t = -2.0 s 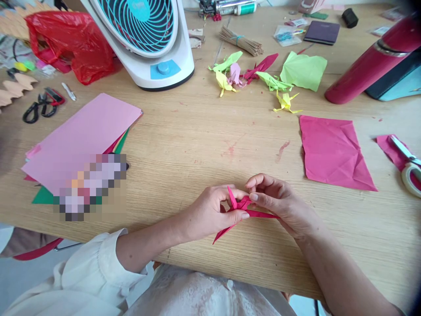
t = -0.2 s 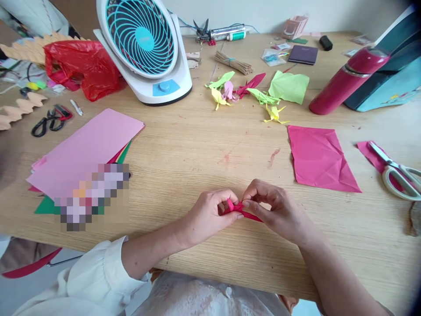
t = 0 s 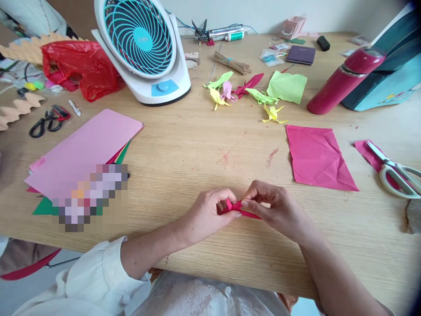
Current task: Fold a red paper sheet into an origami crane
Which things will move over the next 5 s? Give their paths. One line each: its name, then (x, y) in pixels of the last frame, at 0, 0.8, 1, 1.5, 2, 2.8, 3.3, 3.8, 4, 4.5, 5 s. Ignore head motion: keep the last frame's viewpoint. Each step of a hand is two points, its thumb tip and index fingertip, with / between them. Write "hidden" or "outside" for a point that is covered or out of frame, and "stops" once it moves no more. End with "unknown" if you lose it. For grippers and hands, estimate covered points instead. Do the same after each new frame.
red origami crane: (236, 207) (234, 210) (234, 216) (237, 213) (229, 193) (222, 181) (224, 178) (221, 174) (222, 174) (226, 178) (226, 179)
left hand: (240, 214)/(235, 213) (236, 208)/(235, 210) (228, 222)/(233, 226) (238, 217)/(231, 216) (240, 202)/(232, 201) (233, 186)/(222, 188) (237, 194)/(227, 193) (235, 192)/(224, 194) (235, 193)/(224, 193) (238, 199)/(225, 198) (236, 200)/(228, 198)
right hand: (242, 203)/(246, 209) (260, 184)/(254, 190) (252, 187)/(247, 190) (231, 213)/(226, 208) (228, 201)/(236, 214) (223, 211)/(232, 220) (225, 208)/(234, 218) (229, 203)/(231, 212) (226, 207)/(231, 211) (224, 206)/(233, 210) (224, 203)/(233, 208)

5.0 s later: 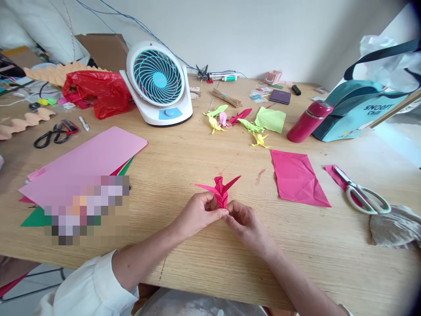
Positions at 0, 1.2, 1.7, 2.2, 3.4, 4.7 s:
red origami crane: (221, 193) (210, 174) (211, 173) (221, 156) (222, 161) (218, 165)
white-handled scissors: (355, 190) hidden hidden (328, 176) (245, 214) (240, 216)
left hand: (230, 212)/(222, 210) (225, 185)/(218, 188) (222, 186)/(217, 188) (227, 171)/(227, 175) (232, 171)/(227, 174) (225, 176)/(225, 178)

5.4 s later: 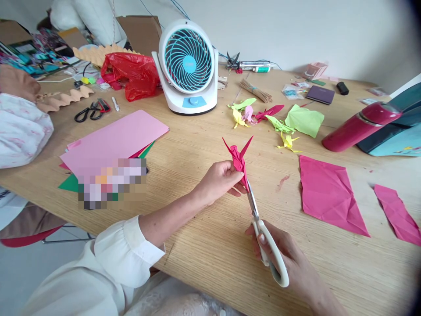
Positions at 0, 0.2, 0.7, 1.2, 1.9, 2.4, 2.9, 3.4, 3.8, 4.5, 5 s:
right hand: (254, 233)/(255, 249) (254, 232)/(255, 249) (254, 231)/(254, 249) (254, 231)/(256, 250) (254, 233)/(253, 249) (253, 233)/(255, 251) (254, 233)/(257, 252) (253, 234)/(257, 252) (254, 234)/(259, 252) (255, 233)/(264, 255) (254, 233)/(264, 255)

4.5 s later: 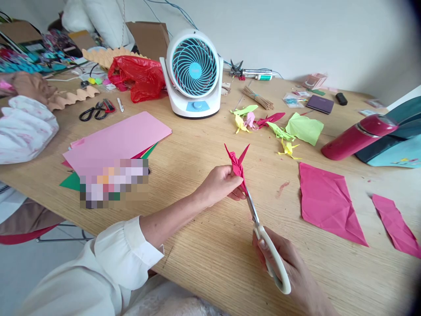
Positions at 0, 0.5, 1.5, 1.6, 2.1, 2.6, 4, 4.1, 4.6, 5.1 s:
red origami crane: (237, 168) (240, 167) (241, 167) (241, 168) (244, 170) (243, 170) (242, 174) stops
left hand: (241, 180)/(243, 182) (243, 178)/(243, 182) (251, 174)/(245, 183) (250, 174)/(245, 183) (251, 178)/(246, 187) (247, 179)/(246, 187) (247, 176)/(246, 187) stops

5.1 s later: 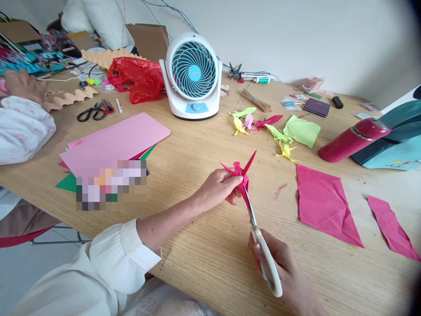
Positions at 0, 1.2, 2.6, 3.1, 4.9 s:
red origami crane: (241, 176) (242, 178) (243, 179) (245, 180) (224, 174)
white-handled scissors: (258, 236) (258, 236) (258, 236) (258, 235) (302, 237)
left hand: (243, 177)/(243, 190) (245, 180)/(244, 192) (246, 182)/(244, 193) (245, 183)/(245, 191) (229, 176)/(225, 183)
right hand: (251, 243)/(256, 263) (251, 241)/(256, 261) (251, 241)/(255, 261) (252, 240)/(256, 261) (294, 247)/(294, 251)

